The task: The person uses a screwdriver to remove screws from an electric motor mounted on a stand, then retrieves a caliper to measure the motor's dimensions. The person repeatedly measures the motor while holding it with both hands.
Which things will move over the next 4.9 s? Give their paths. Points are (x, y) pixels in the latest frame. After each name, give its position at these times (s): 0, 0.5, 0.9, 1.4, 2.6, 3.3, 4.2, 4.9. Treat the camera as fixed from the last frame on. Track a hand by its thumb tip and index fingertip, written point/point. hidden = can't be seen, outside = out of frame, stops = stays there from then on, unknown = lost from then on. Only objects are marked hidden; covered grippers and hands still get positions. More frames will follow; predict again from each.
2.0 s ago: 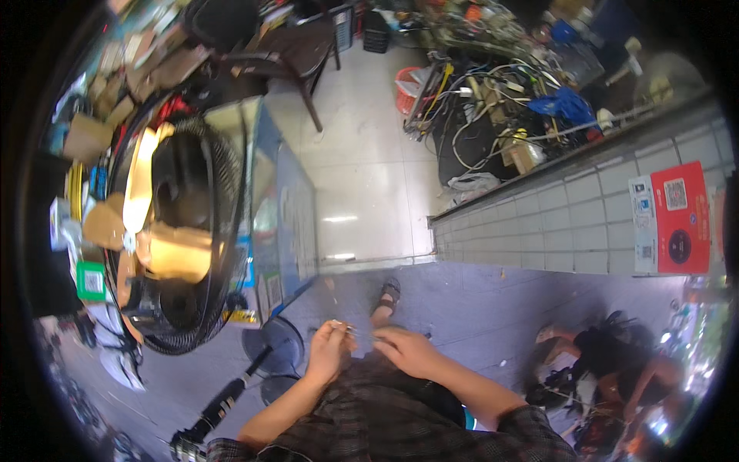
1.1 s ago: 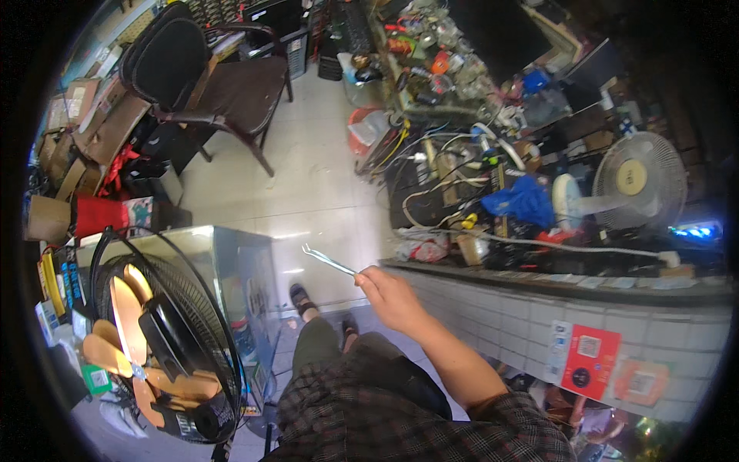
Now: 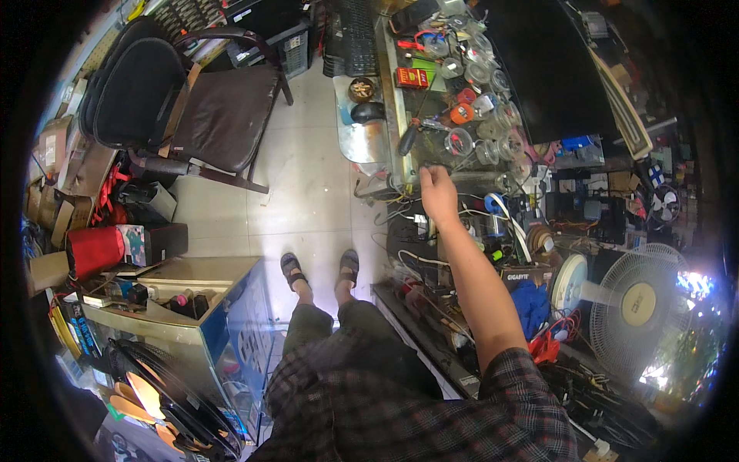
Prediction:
long screwdriver with black and red handle: (413, 127) (408, 139) (333, 194) (290, 415) outside (240, 439) (202, 445) (201, 450)
left hand: (292, 338)/(290, 333) (292, 337)/(290, 333) (297, 344)/(293, 338) (357, 394)/(354, 391) (366, 412)/(364, 411) (276, 453)/(275, 454) outside outside
right hand: (422, 169)/(426, 173) (403, 135)/(405, 152) (346, 179)/(346, 179) (299, 398)/(283, 392) outside (230, 435)/(235, 433) (195, 438)/(196, 434) (195, 443)/(194, 438)

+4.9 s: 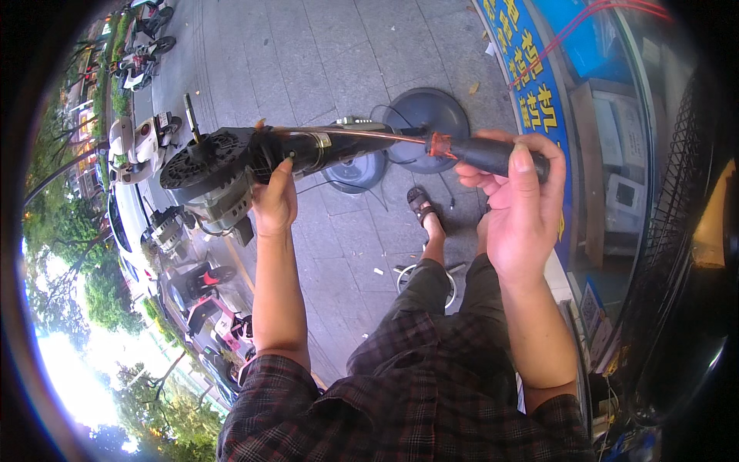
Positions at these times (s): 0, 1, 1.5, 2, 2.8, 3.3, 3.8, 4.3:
long screwdriver with black and red handle: (439, 146) (443, 127) (444, 119) (442, 125) (443, 124) (442, 123) (471, 167) (440, 212)
silver fan motor with black front plate: (214, 182) (214, 189) (214, 187) (217, 189) (216, 188) (216, 190) (203, 208) (201, 216)
left hand: (289, 164)/(262, 123) (289, 168)/(265, 126) (288, 163)/(265, 130) (292, 167)/(263, 136) (248, 208)/(193, 182) (241, 195)/(201, 186) (220, 207)/(189, 199) (220, 217)/(185, 208)
right hand: (524, 152)/(516, 138) (528, 116)/(512, 118) (542, 98)/(508, 112) (523, 114)/(508, 113) (528, 107)/(509, 108) (529, 108)/(512, 114) (550, 171)/(535, 168) (408, 196)/(422, 187)

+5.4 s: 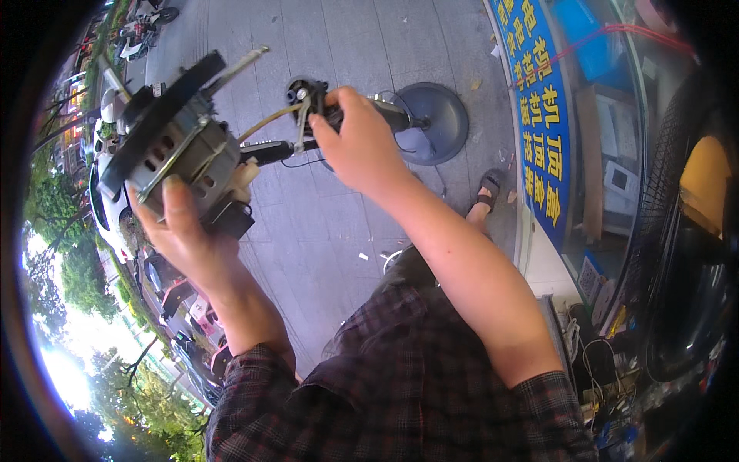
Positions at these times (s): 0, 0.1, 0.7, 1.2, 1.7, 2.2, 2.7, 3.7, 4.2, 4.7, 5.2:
long screwdriver with black and red handle: (333, 113) (337, 108) (393, 154) (452, 217) (460, 231) (471, 239) (478, 240) (477, 232) (465, 224) (381, 229) (241, 249)
silver fan motor with black front plate: (179, 150) (192, 152) (252, 170) (241, 160) (227, 112) (228, 109) (253, 115) (318, 140) stops
left hand: (165, 175)/(153, 140) (167, 184)/(175, 138) (234, 176)/(272, 144) (254, 168)/(261, 136) (209, 110)/(242, 90) (206, 104)/(252, 83) (221, 119)/(254, 95) (310, 150)/(337, 130) (322, 184)/(356, 177) (236, 221)/(220, 222) (173, 189)/(151, 183)
right hand: (317, 117)/(331, 102) (319, 112)/(334, 98) (366, 156)/(373, 139) (435, 213)/(436, 201) (441, 234)/(443, 219) (454, 242)/(454, 231) (459, 241)/(462, 228) (460, 237)/(465, 228) (453, 229)/(460, 223) (380, 219)/(394, 210) (244, 250)/(258, 235)

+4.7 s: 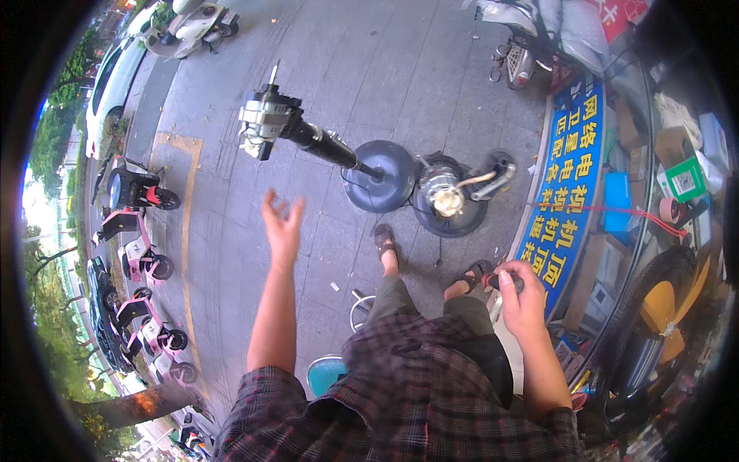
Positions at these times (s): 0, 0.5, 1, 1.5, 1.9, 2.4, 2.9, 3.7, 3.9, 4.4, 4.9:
long screwdriver with black and red handle: (492, 280) (394, 247) (417, 255) (378, 202) (338, 174) (328, 157) (323, 152) (323, 132) (325, 132) (329, 129) (333, 130)
silver fan motor with black front plate: (267, 120) (265, 113) (261, 115) (247, 115) (217, 133) (213, 139) (215, 140) (216, 146) (216, 147) (218, 144) (220, 140)
left hand: (300, 202)/(271, 191) (280, 129)/(243, 101) (268, 125)/(244, 106) (246, 131)/(239, 116) (215, 150)/(205, 133) (212, 153)/(204, 141) (214, 153)/(204, 141) (216, 161)/(205, 145) (215, 161)/(205, 146) (218, 158)/(205, 145) (221, 153)/(211, 141)
right hand: (500, 273)/(505, 271) (450, 256)/(446, 247) (456, 270)/(455, 262) (426, 215)/(413, 213) (377, 187)/(369, 185) (370, 167)/(361, 165) (366, 158)/(356, 159) (357, 125)/(359, 138) (358, 126)/(357, 132) (369, 125)/(364, 130) (376, 126)/(369, 124)

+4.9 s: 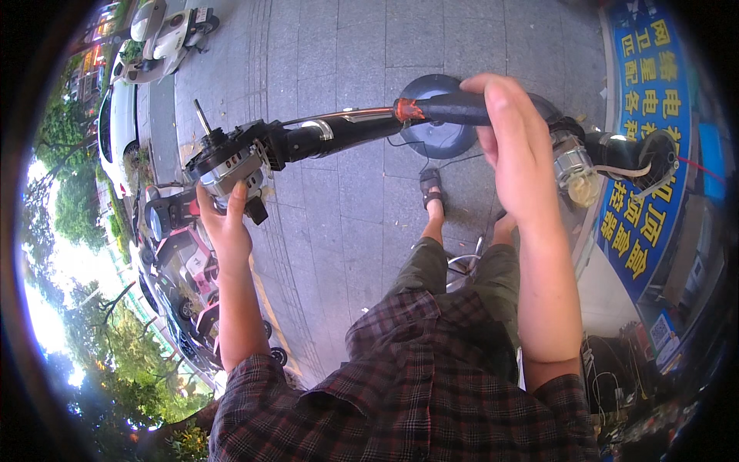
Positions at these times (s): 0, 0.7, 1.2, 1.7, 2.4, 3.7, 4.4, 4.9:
long screwdriver with black and red handle: (406, 110) (458, 91) (472, 97) (524, 106) (505, 252) (564, 353) (579, 365) (602, 396)
silver fan motor with black front plate: (229, 165) (204, 168) (226, 175) (303, 152) (327, 138) (316, 129) hidden hidden
left hand: (236, 184)/(218, 169) (207, 192)/(195, 171) (200, 202)/(225, 155) (283, 172)/(306, 139) (311, 157)/(334, 128) (414, 248)/(423, 235) (535, 259)/(528, 251) (568, 275)/(560, 269)
right hand: (490, 94)/(466, 86) (543, 72)/(515, 83) (554, 90)/(537, 102) (605, 129)/(576, 127) (563, 279)/(550, 269) (564, 361)/(553, 358) (564, 380)/(561, 374) (589, 407)/(585, 402)

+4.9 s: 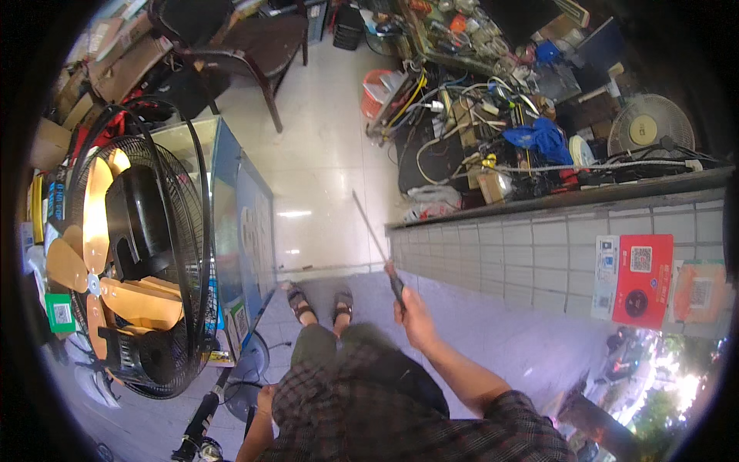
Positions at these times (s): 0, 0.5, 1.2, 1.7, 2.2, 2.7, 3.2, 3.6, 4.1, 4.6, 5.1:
long screwdriver with black and red handle: (389, 268) (390, 219) (381, 76) (341, 34) (351, 26) (343, 9) outside outside outside outside hidden
left hand: (277, 385)/(278, 386) (282, 355)/(282, 356) (379, 77)/(387, 86) (345, 33)/(345, 40) (355, 26)/(352, 28) (345, 12)/(347, 21) (251, 71)/(250, 81) (176, 18)/(169, 5) outside/(157, 1) outside/(158, 4) outside/(158, 1)
right hand: (405, 293)/(399, 304) (408, 242)/(397, 255) (397, 94)/(387, 99) (404, 107)/(405, 117) (369, 34)/(369, 44) (356, 3)/(360, 13) outside outside outside outside outside

